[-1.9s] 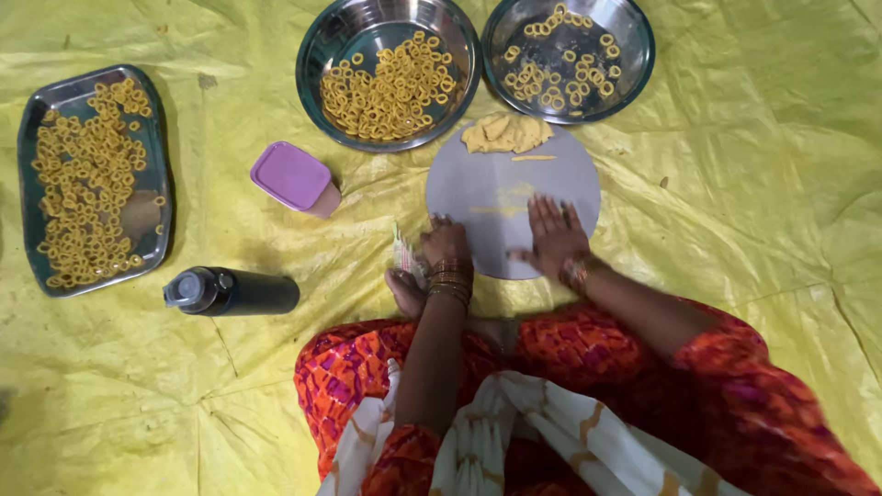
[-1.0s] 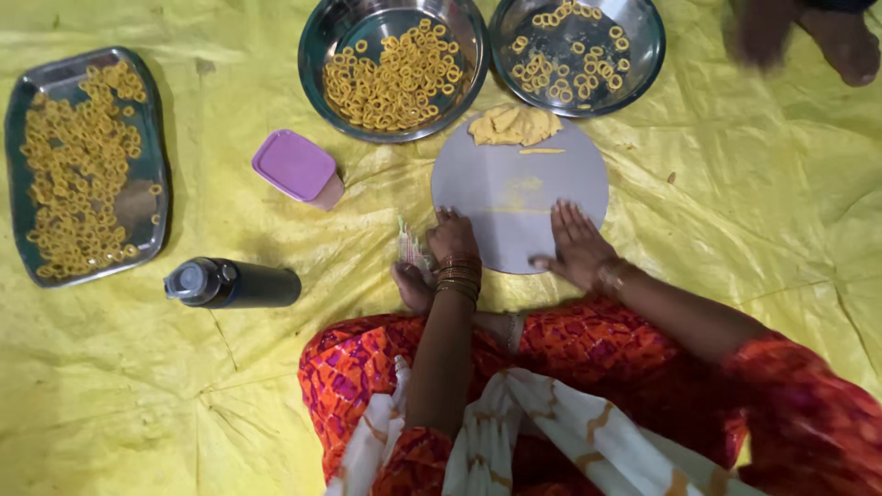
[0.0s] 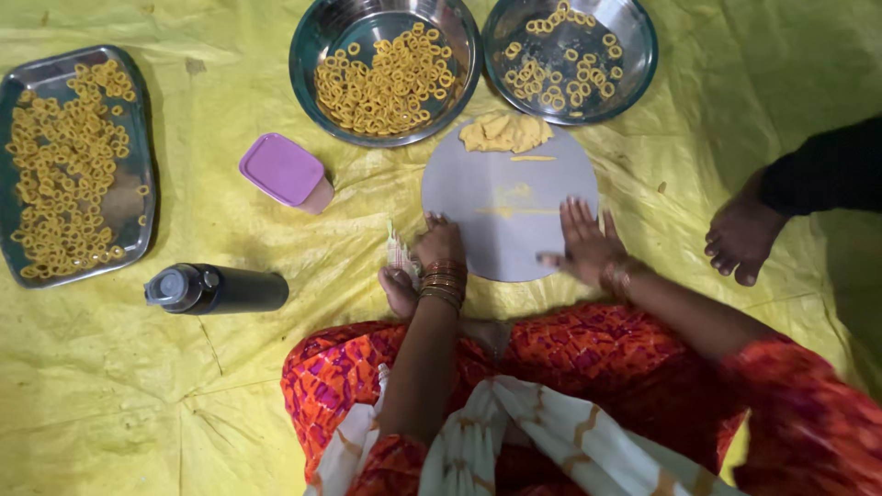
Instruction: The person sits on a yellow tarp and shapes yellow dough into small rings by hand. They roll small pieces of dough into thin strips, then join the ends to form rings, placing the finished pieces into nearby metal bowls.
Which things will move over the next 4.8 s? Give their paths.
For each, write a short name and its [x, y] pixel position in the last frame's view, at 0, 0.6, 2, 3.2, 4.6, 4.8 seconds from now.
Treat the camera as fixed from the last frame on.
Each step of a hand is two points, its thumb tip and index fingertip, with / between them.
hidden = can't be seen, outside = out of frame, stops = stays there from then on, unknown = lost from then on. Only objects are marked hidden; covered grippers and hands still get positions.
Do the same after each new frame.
right hand: [541, 255]/[565, 203] [557, 245]/[576, 202] [491, 234]/[521, 186] [468, 219]/[487, 176] [486, 243]/[485, 210] [477, 214]/[477, 179]

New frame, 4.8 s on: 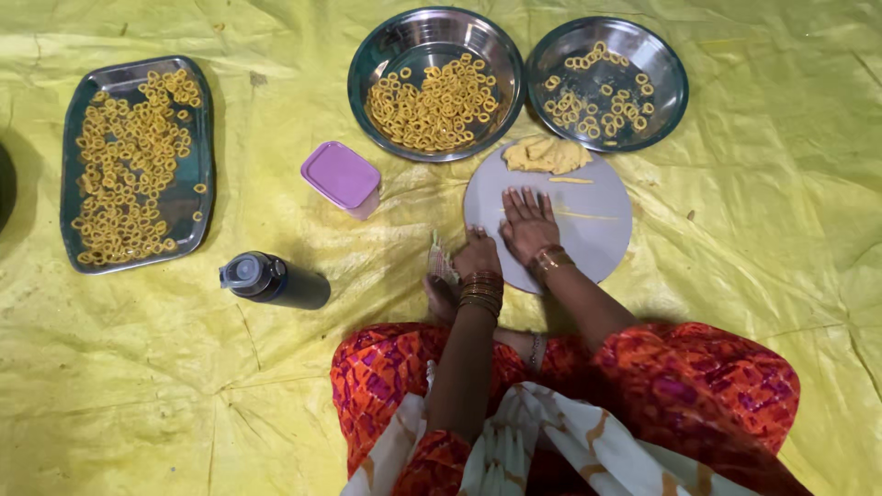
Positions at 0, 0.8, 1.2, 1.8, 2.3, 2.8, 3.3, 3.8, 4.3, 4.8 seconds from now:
long thin yellow dough strip: [560, 214] [559, 229] [551, 220] [555, 226] [556, 223] [552, 232] [554, 242] [553, 239] [580, 241] [579, 247]
left hand: [483, 244]/[476, 230] [492, 255]/[481, 227] [491, 251]/[476, 230] [479, 244]/[476, 224] [479, 246]/[472, 228] [475, 247]/[469, 231] [471, 255]/[466, 239] [473, 258]/[469, 253] [523, 317]/[511, 279] [529, 253]/[527, 229]
right hand: [505, 228]/[507, 195] [504, 256]/[500, 223] [500, 247]/[498, 208] [507, 254]/[531, 208] [507, 246]/[535, 202] [532, 235]/[564, 198] [540, 255]/[573, 214] [584, 255]/[606, 222] [562, 273]/[564, 241] [582, 253]/[579, 242]

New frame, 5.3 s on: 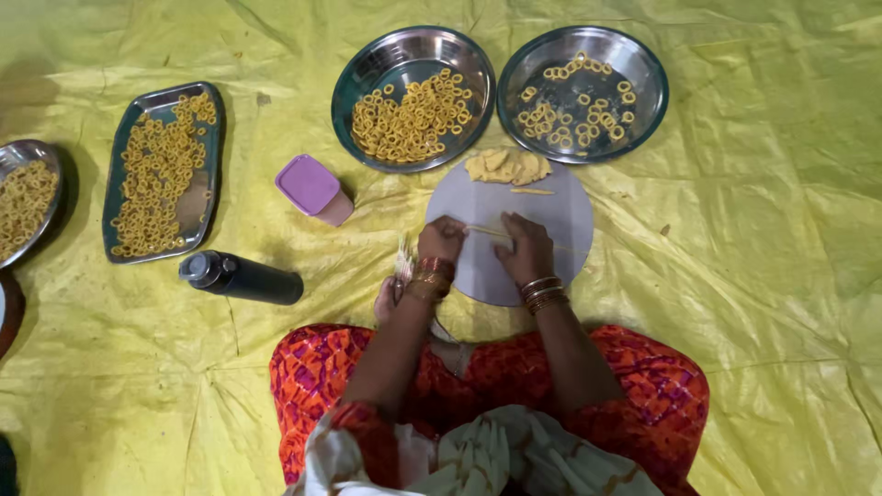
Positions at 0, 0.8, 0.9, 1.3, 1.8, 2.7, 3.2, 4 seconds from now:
long thin yellow dough strip: [499, 234] [484, 233] [483, 233] [476, 229] [480, 234] [480, 238] [475, 232] [473, 226]
left hand: [463, 234]/[462, 229] [454, 223]/[456, 210] [458, 222]/[459, 212] [463, 231]/[461, 213] [468, 241]/[466, 214] [465, 239]/[464, 217] [454, 233]/[455, 218] [462, 242]/[466, 237]
right hand: [499, 247]/[504, 220] [481, 239]/[478, 230] [480, 237]/[477, 229] [465, 231]/[465, 223] [472, 231]/[472, 227] [488, 235]/[481, 236] [495, 229]/[489, 221] [479, 225]/[477, 220]

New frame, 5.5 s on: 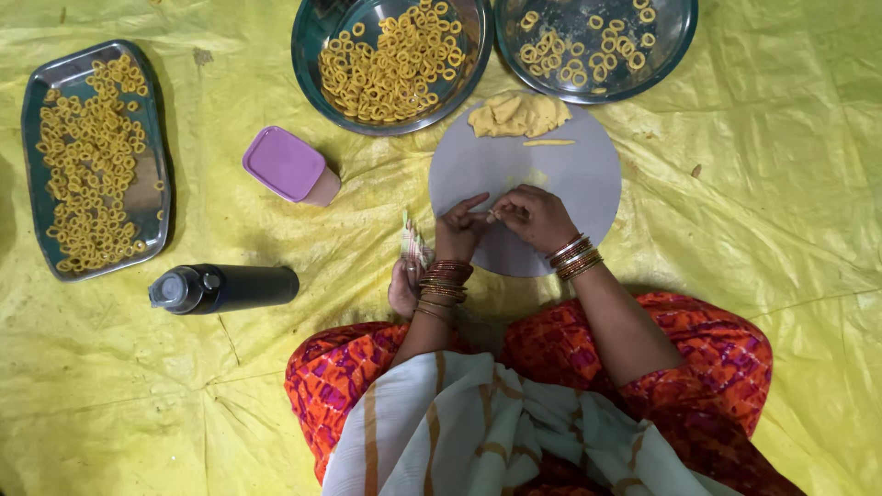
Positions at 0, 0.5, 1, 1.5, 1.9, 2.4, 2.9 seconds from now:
long thin yellow dough strip: [504, 212] [513, 203] [509, 212] [524, 202] [503, 216] [499, 207] [500, 205]
right hand: [501, 214]/[499, 208] [518, 203]/[507, 188] [516, 220]/[506, 216] [546, 188]/[541, 177] [516, 214]/[516, 208] [519, 210]/[509, 198] [514, 205]/[506, 201]

